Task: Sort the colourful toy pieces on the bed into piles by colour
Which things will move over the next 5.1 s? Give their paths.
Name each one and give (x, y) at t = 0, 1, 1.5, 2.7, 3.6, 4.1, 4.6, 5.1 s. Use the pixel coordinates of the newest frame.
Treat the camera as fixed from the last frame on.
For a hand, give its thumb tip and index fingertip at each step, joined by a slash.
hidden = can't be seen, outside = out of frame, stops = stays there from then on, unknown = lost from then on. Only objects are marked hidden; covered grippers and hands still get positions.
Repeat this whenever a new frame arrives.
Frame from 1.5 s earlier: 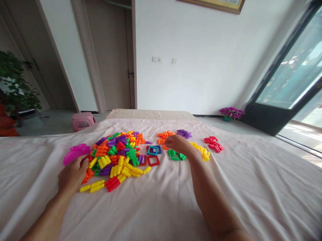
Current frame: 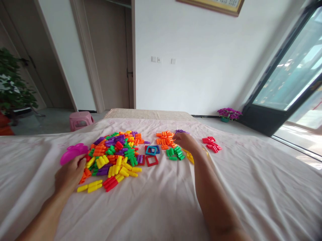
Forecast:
yellow single toy peg: (137, 169) (154, 144) hidden hidden hidden hidden hidden hidden
yellow toy block: (128, 166) (128, 166) (128, 166) (128, 164) (166, 141) hidden hidden hidden
yellow toy block: (124, 161) (124, 161) (124, 161) (124, 161) (124, 161) (124, 161) (125, 163) (133, 154)
right hand: (175, 142)/(172, 141) (156, 147)/(154, 145) (195, 140)/(194, 140) (135, 166)/(130, 163) (169, 139)/(164, 139) (180, 138)/(177, 137) (130, 168)/(123, 163) (134, 156)/(133, 155)

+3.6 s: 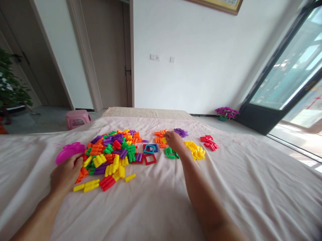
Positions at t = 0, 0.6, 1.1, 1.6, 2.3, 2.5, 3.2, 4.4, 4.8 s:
yellow toy block: (125, 161) (125, 161) (123, 162) (131, 152) hidden hidden hidden hidden hidden
right hand: (167, 138)/(163, 137) (178, 137)/(175, 136) (128, 167)/(121, 162) (132, 155)/(131, 154) (193, 135)/(191, 134) unknown

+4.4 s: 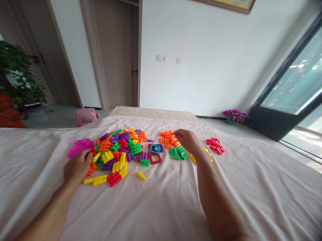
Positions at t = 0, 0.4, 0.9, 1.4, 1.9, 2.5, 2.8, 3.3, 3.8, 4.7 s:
yellow double toy block: (123, 173) (124, 175) (131, 171) (133, 160) (183, 139) hidden hidden hidden hidden hidden
red triple toy block: (114, 179) (114, 179) (121, 172) (124, 162) (121, 185) stops
yellow triple toy block: hidden hidden hidden hidden (118, 172) (118, 172) (118, 172) (123, 159) (127, 161) hidden
left hand: (91, 152)/(91, 150) (91, 153)/(91, 150) (95, 151)/(97, 146) (125, 163)/(126, 160) (102, 152)/(107, 147) (87, 152)/(87, 151) (88, 153)/(90, 152) (88, 151)/(89, 149) (122, 158)/(124, 157) (81, 152)/(77, 146)
right hand: (177, 137)/(173, 135) (124, 181)/(121, 176) (129, 175)/(128, 168) (132, 164)/(132, 160) (185, 137)/(182, 136) (163, 141)/(159, 141) (131, 166)/(121, 162) (129, 164)/(129, 162) (133, 161)/(132, 162) (206, 142)/(201, 138)

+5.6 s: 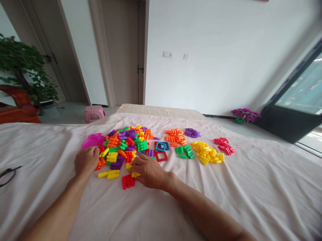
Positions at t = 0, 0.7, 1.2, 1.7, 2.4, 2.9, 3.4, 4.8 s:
yellow toy block: (135, 175) (202, 141) hidden hidden hidden hidden hidden hidden
yellow double toy block: (128, 166) (128, 166) (128, 166) (128, 166) (138, 152) (180, 133) hidden hidden
red double toy block: hidden (128, 159) (128, 159) (129, 158) (131, 156) (137, 170) stops
yellow single toy peg: (148, 172) (148, 172) (148, 172) (148, 172) (148, 172) (148, 172) (148, 172) (195, 147)
left hand: (97, 148)/(99, 148) (97, 149)/(97, 150) (98, 148)/(99, 148) (99, 148)/(101, 152) (134, 158)/(133, 154) (118, 149)/(121, 146) (90, 148)/(89, 142) (99, 150)/(99, 147)
right hand: (135, 179)/(128, 173) (202, 144)/(199, 138) (173, 142)/(169, 140) (132, 168)/(125, 166) (139, 154)/(139, 153) (182, 134)/(179, 131) (213, 138)/(212, 136) (195, 142)/(194, 142)

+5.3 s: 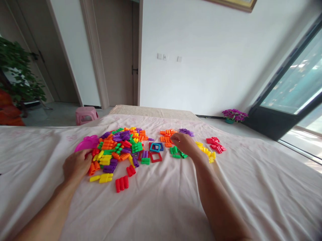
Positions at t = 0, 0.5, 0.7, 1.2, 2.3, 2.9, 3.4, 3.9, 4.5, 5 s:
yellow single toy peg: (131, 160) (131, 160) (134, 161) (135, 158) (140, 152) (192, 139) hidden hidden hidden hidden
right hand: (174, 140)/(171, 142) (133, 164)/(134, 167) (135, 164)/(136, 162) (139, 161)/(139, 160) (140, 155)/(141, 157) (192, 140)/(192, 141) (202, 139)/(202, 137) (163, 151)/(160, 150) (153, 156)/(148, 150) (152, 155)/(152, 155)

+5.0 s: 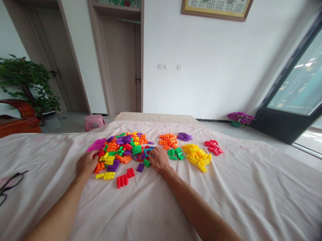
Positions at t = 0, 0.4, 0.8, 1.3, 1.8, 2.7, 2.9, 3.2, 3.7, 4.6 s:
green double toy block: (147, 163) (146, 162) (155, 155) hidden hidden hidden hidden hidden hidden hidden
green triple toy block: (137, 149) (137, 149) (137, 149) (137, 149) (137, 149) (167, 151) hidden hidden hidden hidden
green toy block: hidden hidden hidden hidden hidden (136, 150) (136, 150) (135, 150) (148, 147) hidden
right hand: (150, 155)/(150, 156) (145, 164)/(147, 161) (152, 153)/(153, 154) (178, 146)/(176, 148) (143, 149)/(141, 144) (169, 144)/(168, 148) (155, 146)/(154, 148) (137, 149)/(138, 147) (151, 147)/(153, 146) (151, 156)/(146, 146)

